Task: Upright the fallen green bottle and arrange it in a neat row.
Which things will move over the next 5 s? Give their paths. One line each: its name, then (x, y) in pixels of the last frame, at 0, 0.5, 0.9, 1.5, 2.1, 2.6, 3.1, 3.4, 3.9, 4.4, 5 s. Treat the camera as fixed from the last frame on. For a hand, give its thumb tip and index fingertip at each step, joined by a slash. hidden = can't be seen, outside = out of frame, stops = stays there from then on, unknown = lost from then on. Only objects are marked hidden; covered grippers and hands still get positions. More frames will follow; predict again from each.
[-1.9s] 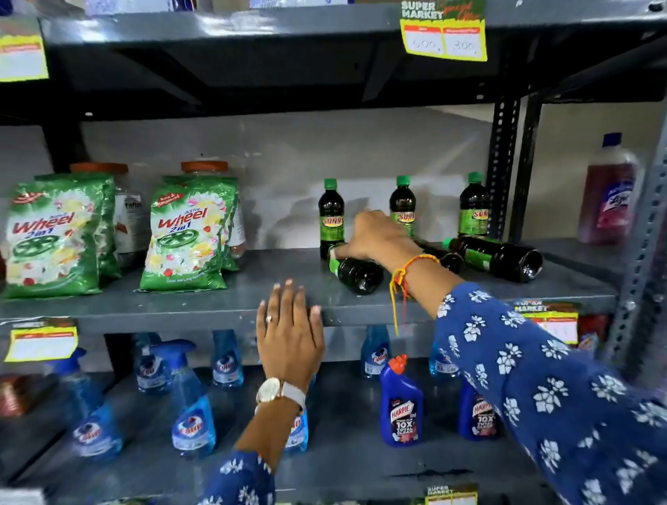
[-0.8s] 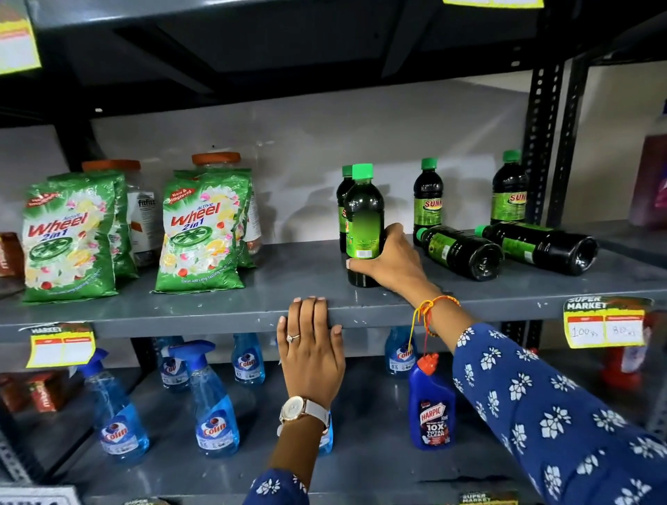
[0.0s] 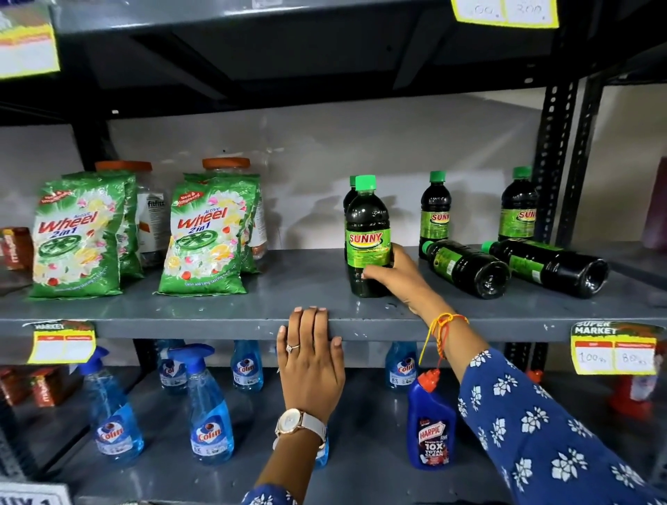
dark Sunny bottle with green cap: (466, 268) (466, 268) (466, 268) (466, 268) (465, 240) (473, 234) (474, 233) (470, 233) (468, 234) (484, 242) (492, 244)
left hand: (332, 333)/(321, 313) (333, 335)/(323, 313) (331, 336)/(321, 313) (338, 336)/(320, 312) (451, 316)/(435, 308) stops
right hand: (358, 273)/(369, 252) (356, 281)/(368, 261) (355, 293)/(368, 271) (360, 280)/(380, 255) (452, 257)/(482, 245) (448, 268)/(487, 245) (460, 265)/(480, 239) (461, 267)/(480, 244) (457, 270)/(477, 248) (476, 286)/(483, 264) (478, 291)/(494, 266)

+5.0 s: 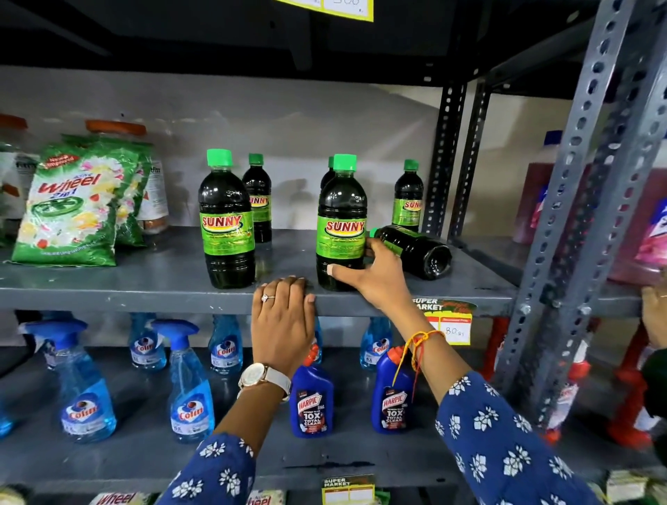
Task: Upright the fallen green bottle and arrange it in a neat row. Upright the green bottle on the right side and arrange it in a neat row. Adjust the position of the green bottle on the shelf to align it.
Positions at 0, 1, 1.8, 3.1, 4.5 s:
dark Sunny bottle with green cap: (413, 250) (426, 218) (428, 219) (420, 219) (444, 229)
left hand: (305, 294)/(299, 287) (395, 318)/(391, 292) (399, 317)/(394, 292) (411, 316)/(396, 296) (260, 253)/(177, 236)
right hand: (327, 268)/(345, 246) (418, 237)/(442, 226) (415, 242)/(424, 230) (412, 252)/(423, 236) (310, 273)/(362, 232)

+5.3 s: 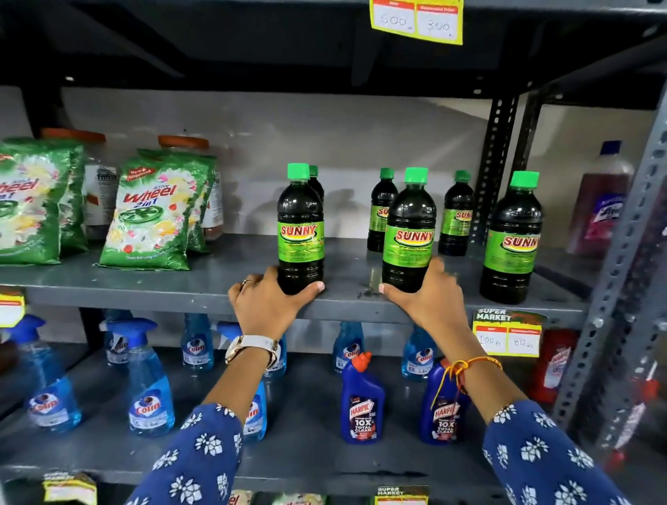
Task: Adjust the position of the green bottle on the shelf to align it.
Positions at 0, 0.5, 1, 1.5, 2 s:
left hand: (319, 281)/(284, 278) (323, 283)/(278, 270) (450, 265)/(383, 226) (436, 274)/(376, 249) (434, 273)/(377, 253)
right hand: (382, 285)/(421, 267) (379, 286)/(422, 263) (514, 260)/(539, 231) (492, 295)/(510, 270) (493, 296)/(504, 266)

